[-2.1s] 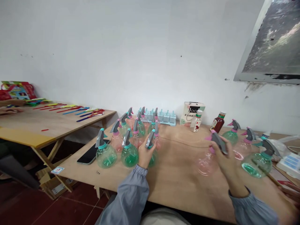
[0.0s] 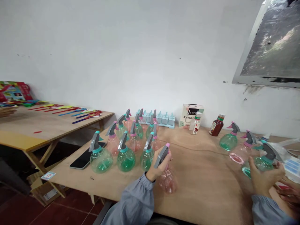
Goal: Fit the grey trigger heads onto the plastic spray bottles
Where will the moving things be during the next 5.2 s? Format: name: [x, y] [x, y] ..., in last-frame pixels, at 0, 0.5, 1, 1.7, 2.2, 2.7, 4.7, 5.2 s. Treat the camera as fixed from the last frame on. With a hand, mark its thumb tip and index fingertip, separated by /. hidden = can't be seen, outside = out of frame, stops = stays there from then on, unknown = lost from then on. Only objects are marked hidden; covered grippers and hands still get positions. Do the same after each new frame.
pink spray bottle with grey trigger: [167, 175] [170, 170] [175, 167] [180, 147] [171, 129] stops
green spray bottle with teal collar: [259, 164] [262, 166] [251, 164] [214, 162] [201, 164] [195, 160] [175, 160] [176, 163]
left hand: [172, 152]/[170, 159] [174, 153]/[174, 151] [184, 153]/[181, 146] [182, 154]/[178, 142] [175, 131]/[167, 125] [202, 168]/[190, 145] [180, 153]/[179, 153] [180, 156]/[181, 155]
right hand: [242, 158]/[275, 161] [243, 161]/[271, 165] [235, 161]/[264, 167] [208, 162]/[221, 161] [199, 164]/[208, 158] [191, 165]/[195, 156] unknown

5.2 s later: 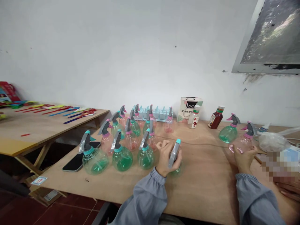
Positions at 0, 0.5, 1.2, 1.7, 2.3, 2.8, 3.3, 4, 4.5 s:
green spray bottle with teal collar: [175, 161] [172, 157] [175, 155] [172, 131] [170, 132] stops
pink spray bottle with grey trigger: [243, 142] [243, 142] [235, 148] [206, 159] [180, 157] [175, 158] [174, 158] [172, 167] [173, 174]
green spray bottle with pink collar: [229, 132] [229, 132] [229, 132] [229, 132] [229, 132] [229, 132] [227, 133] [195, 155] [195, 156]
left hand: [179, 152]/[179, 151] [175, 149]/[176, 151] [183, 159]/[172, 142] [179, 132]/[167, 125] [190, 152]/[182, 136] [178, 146]/[176, 140] [179, 145]/[177, 141] [182, 149]/[181, 148] [179, 148]/[179, 153]
right hand: [230, 145]/[252, 144] [229, 144]/[257, 144] [223, 148]/[241, 149] [202, 165]/[205, 152] [173, 165]/[182, 151] [217, 136]/[226, 134] [223, 128]/[232, 128] [195, 154]/[198, 148] [195, 154]/[199, 147]

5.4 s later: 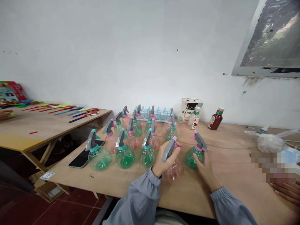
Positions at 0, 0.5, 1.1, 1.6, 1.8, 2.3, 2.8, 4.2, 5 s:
pink spray bottle with grey trigger: [173, 166] [172, 152] [172, 151] [172, 152] [172, 151] [172, 151] [173, 151] [176, 152] [184, 159]
green spray bottle with pink collar: [195, 156] [194, 156] [193, 156] [192, 155] [190, 154] [190, 153] [191, 156] [223, 133] [223, 133]
left hand: [179, 146]/[180, 149] [181, 144]/[174, 133] [178, 153]/[173, 146] [177, 155]/[172, 144] [177, 155]/[172, 143] [178, 155]/[172, 144] [178, 155]/[172, 144] [180, 159]/[174, 144] [180, 134]/[172, 124]
right hand: [194, 153]/[197, 147] [193, 154]/[199, 148] [192, 142]/[191, 135] [193, 141]/[193, 137] [192, 142]/[191, 138] [193, 141]/[192, 136] [191, 142]/[191, 136] [201, 137]/[206, 132] [182, 147]/[184, 135]

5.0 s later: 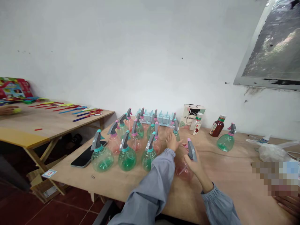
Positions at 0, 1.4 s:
green spray bottle with teal collar: [174, 135] [176, 147]
pink spray bottle with grey trigger: [186, 164] [191, 170]
left hand: [182, 139]/[174, 129] [180, 155]/[174, 141]
right hand: [184, 153]/[186, 140] [193, 153]/[191, 154]

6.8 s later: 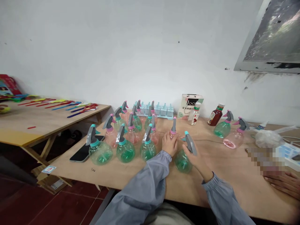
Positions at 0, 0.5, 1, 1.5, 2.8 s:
pink spray bottle with grey trigger: [172, 137] [172, 136] [173, 136] [174, 136] [193, 157]
green spray bottle with teal collar: [185, 157] [190, 158] [237, 156] [237, 145] [236, 145]
left hand: [176, 140]/[177, 134] [176, 139]/[177, 134] [175, 139]/[177, 134] [175, 139]/[177, 134] [155, 148]/[138, 135]
right hand: [182, 144]/[183, 137] [187, 156]/[195, 144] [234, 152]/[246, 150] [235, 144]/[248, 147] [189, 143]/[189, 142]

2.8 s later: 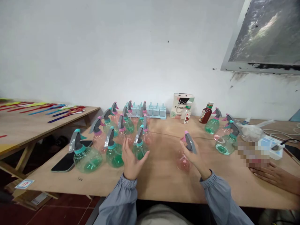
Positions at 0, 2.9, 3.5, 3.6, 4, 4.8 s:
pink spray bottle with grey trigger: [185, 156] [235, 156] stops
green spray bottle with teal collar: [140, 149] [150, 155] [158, 157] [159, 158] [158, 159] [164, 159]
left hand: [148, 149]/[130, 137] [152, 158]/[148, 145] [145, 150]/[136, 137] [143, 139]/[134, 129] [152, 137]/[148, 131] [153, 138]/[149, 133]
right hand: [181, 142]/[181, 141] [217, 165]/[218, 157] [154, 151]/[163, 130] [153, 152]/[164, 130] [155, 150]/[159, 135] [163, 144]/[162, 140]

